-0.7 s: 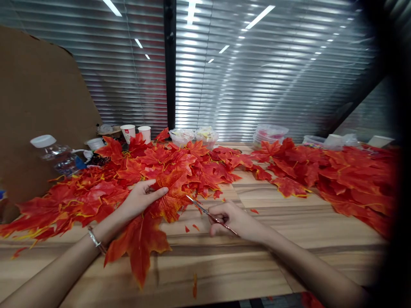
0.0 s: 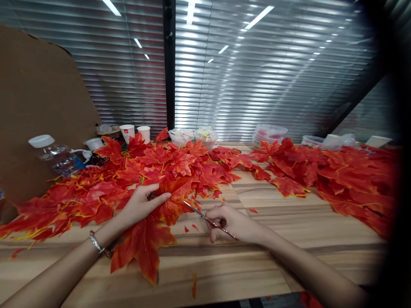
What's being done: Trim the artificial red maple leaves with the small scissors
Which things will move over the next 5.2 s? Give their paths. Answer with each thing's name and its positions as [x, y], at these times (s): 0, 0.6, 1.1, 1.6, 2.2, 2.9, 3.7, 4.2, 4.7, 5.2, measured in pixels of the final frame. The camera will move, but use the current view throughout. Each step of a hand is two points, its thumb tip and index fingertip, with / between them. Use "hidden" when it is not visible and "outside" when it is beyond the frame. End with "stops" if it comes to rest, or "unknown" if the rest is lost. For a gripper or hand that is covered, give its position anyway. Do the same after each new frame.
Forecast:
small metal scissors: [209, 220] [207, 219] [207, 217] [207, 217] [211, 215] [210, 205] [208, 210] [208, 212] [208, 212] [206, 215]
artificial red maple leaf sprig: [156, 220] [159, 225] [162, 232] [165, 236] [174, 241] [170, 233] [161, 218] [160, 218] [160, 219] [158, 223]
left hand: [169, 195]/[156, 203] [172, 200]/[168, 203] [177, 206]/[167, 214] [180, 212]/[169, 226] [189, 222]/[188, 228] [183, 211]/[179, 221] [167, 192]/[170, 193] [167, 192]/[162, 200] [166, 191]/[159, 199] [171, 192]/[161, 202]
right hand: [206, 239]/[218, 236] [206, 231]/[219, 233] [202, 231]/[217, 232] [202, 231]/[214, 234] [209, 223]/[196, 230] [209, 211]/[208, 224] [202, 218]/[214, 225] [203, 222]/[214, 227] [201, 225]/[218, 223] [200, 230]/[213, 231]

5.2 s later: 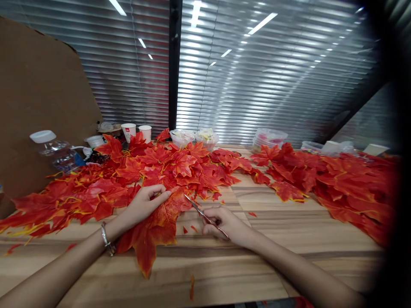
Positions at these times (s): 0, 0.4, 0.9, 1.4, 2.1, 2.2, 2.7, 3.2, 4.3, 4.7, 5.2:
artificial red maple leaf sprig: [157, 222] [157, 223] [158, 222] [158, 225] [159, 229] [159, 230] [159, 232] [160, 233] [160, 226] stops
left hand: [171, 192]/[161, 201] [171, 193]/[164, 201] [173, 199]/[164, 201] [173, 199]/[162, 204] [176, 202]/[164, 208] [176, 203]/[166, 209] [177, 206]/[165, 211] [179, 208]/[168, 214] [177, 202]/[175, 198] [174, 204]/[177, 201] [173, 201]/[176, 200]
right hand: [199, 231]/[212, 233] [200, 233]/[210, 234] [201, 234]/[212, 234] [200, 235]/[211, 236] [200, 235]/[207, 240] [200, 237]/[209, 239] [200, 233]/[206, 238] [203, 225]/[210, 234] [200, 222]/[206, 231] [204, 229]/[214, 233] [204, 237]/[215, 237]

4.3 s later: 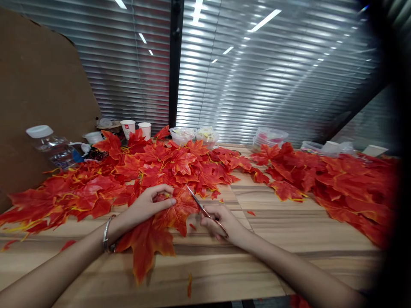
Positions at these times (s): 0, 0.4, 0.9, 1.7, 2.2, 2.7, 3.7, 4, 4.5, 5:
small metal scissors: [205, 211] [207, 217] [208, 221] [209, 227] [208, 232] [207, 234] [208, 236] [208, 235] [209, 231] [219, 194]
artificial red maple leaf sprig: [159, 224] [158, 223] [156, 224] [152, 234] [151, 238] [152, 243] [158, 245] [159, 246] [160, 241] [163, 219]
left hand: [176, 200]/[174, 196] [173, 202]/[176, 199] [172, 199]/[175, 198] [172, 208]/[170, 204] [173, 213]/[170, 209] [175, 217]/[172, 210] [175, 219]/[170, 212] [177, 221]/[170, 215] [177, 215]/[169, 209] [170, 194]/[170, 190]
right hand: [199, 220]/[204, 229] [203, 227]/[212, 231] [202, 235]/[213, 235] [208, 243]/[218, 244] [208, 255]/[220, 249] [210, 258]/[222, 253] [213, 260]/[227, 251] [211, 262]/[226, 252] [211, 250]/[224, 246] [221, 188]/[217, 206]

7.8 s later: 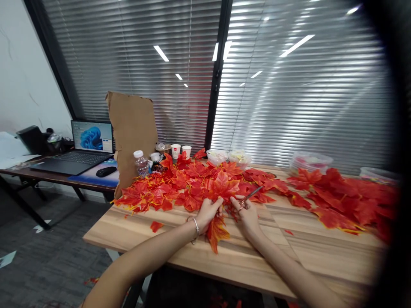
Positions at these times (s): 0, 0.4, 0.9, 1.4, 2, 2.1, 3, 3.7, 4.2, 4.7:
small metal scissors: [246, 198] [244, 197] [241, 194] [247, 193] [208, 198] stops
artificial red maple leaf sprig: [220, 207] [217, 210] [210, 205] [169, 196] [190, 204] [188, 207] stops
left hand: [223, 198]/[222, 211] [221, 196]/[221, 211] [216, 192]/[214, 208] [176, 182]/[171, 198] [191, 186]/[190, 203] [194, 191]/[191, 209] [192, 191]/[189, 210] [191, 191]/[188, 210] stops
right hand: [233, 199]/[233, 197] [234, 198]/[232, 197] [233, 199]/[231, 198] [241, 195]/[239, 195] [209, 200]/[199, 210] [210, 203]/[202, 213] [207, 202]/[202, 211] [206, 202]/[204, 213] stops

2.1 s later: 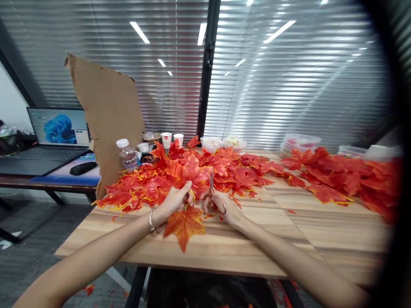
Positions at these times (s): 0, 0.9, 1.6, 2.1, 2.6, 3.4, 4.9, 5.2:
left hand: [194, 181]/[192, 202] [190, 181]/[188, 203] [190, 182]/[187, 202] [189, 182]/[187, 202] [189, 182]/[184, 200] [191, 183]/[182, 194] [187, 180]/[182, 198] [189, 183]/[183, 201]

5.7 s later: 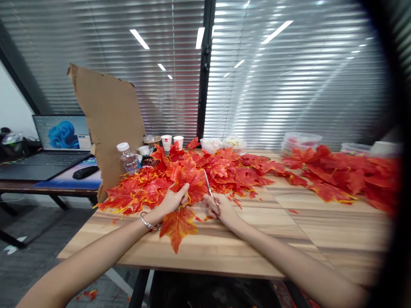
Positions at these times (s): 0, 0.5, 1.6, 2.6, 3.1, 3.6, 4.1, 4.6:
artificial red maple leaf sprig: [183, 203] [182, 205] [176, 212] stops
left hand: [189, 184]/[183, 203] [191, 186]/[182, 203] [186, 192]/[180, 199] [180, 186]/[176, 194] [184, 190]/[179, 195] stops
right hand: [205, 195]/[211, 208] [206, 194]/[208, 209] [202, 199]/[209, 212] [205, 198]/[206, 212] [204, 195]/[210, 211] [213, 187]/[205, 210] [203, 197]/[208, 212] [214, 187]/[208, 207]

